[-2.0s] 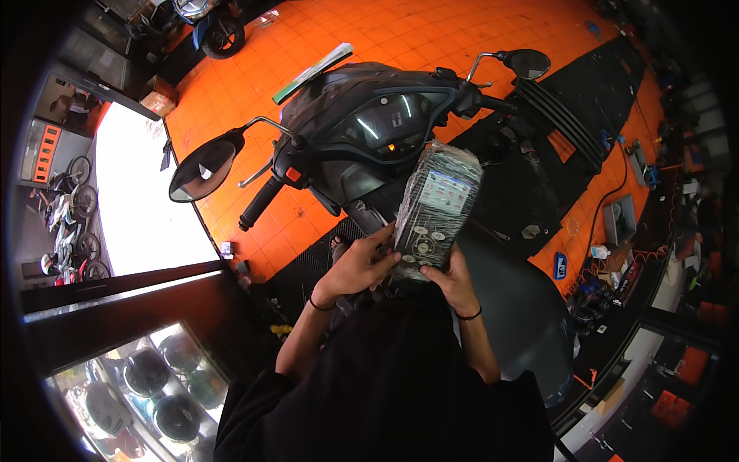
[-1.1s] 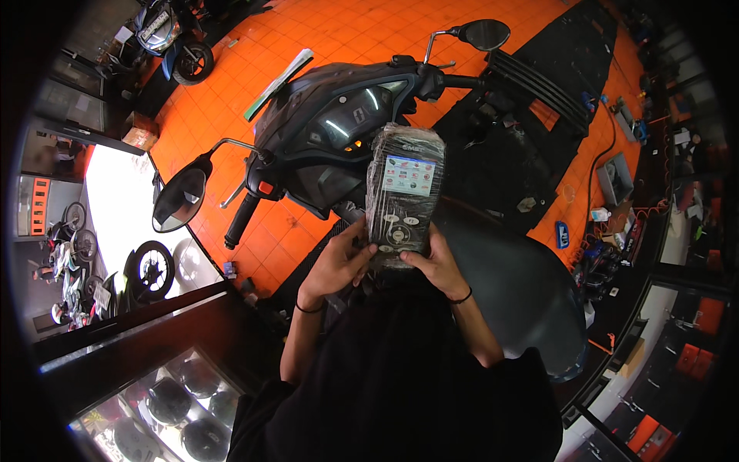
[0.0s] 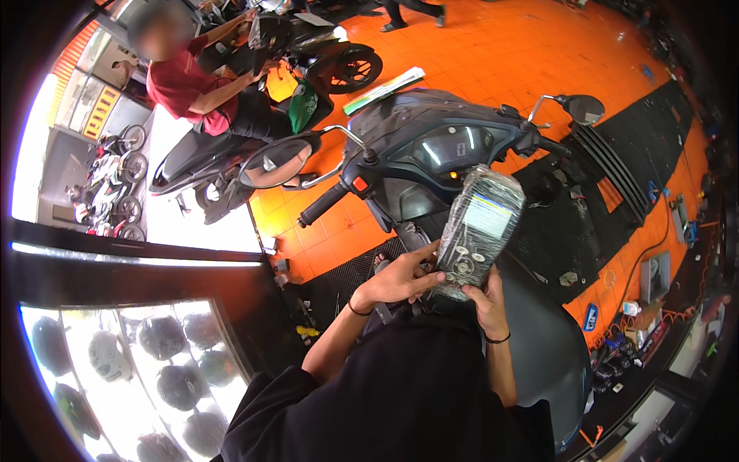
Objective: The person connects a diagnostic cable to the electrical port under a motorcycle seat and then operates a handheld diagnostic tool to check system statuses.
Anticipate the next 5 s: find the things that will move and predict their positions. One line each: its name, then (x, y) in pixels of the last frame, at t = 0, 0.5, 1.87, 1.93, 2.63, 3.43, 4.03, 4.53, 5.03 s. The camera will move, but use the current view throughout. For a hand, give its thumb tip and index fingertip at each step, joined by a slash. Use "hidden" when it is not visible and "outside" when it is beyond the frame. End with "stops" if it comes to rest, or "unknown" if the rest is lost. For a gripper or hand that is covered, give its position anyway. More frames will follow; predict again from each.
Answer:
left hand: (444, 277)/(443, 241) (444, 285)/(440, 253) (444, 282)/(435, 263) (443, 282)/(434, 263) (445, 279)/(436, 262) (446, 278)/(439, 257) stops

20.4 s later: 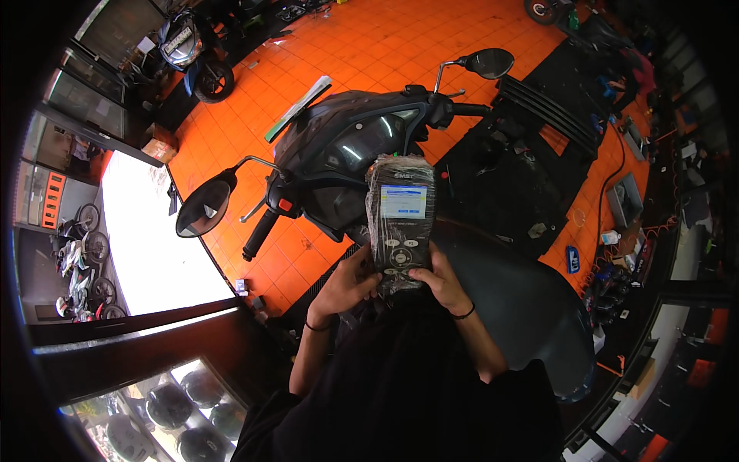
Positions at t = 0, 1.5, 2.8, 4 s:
plastic-wrapped handheld diagnostic scanner: (402, 222) (404, 222) (355, 228) (339, 241)
left hand: (378, 277)/(381, 243) (379, 276)/(381, 243) (376, 265)/(369, 247) (365, 272)/(353, 259)
right hand: (410, 272)/(407, 240) (412, 274)/(408, 240) (421, 176)/(416, 180) unknown

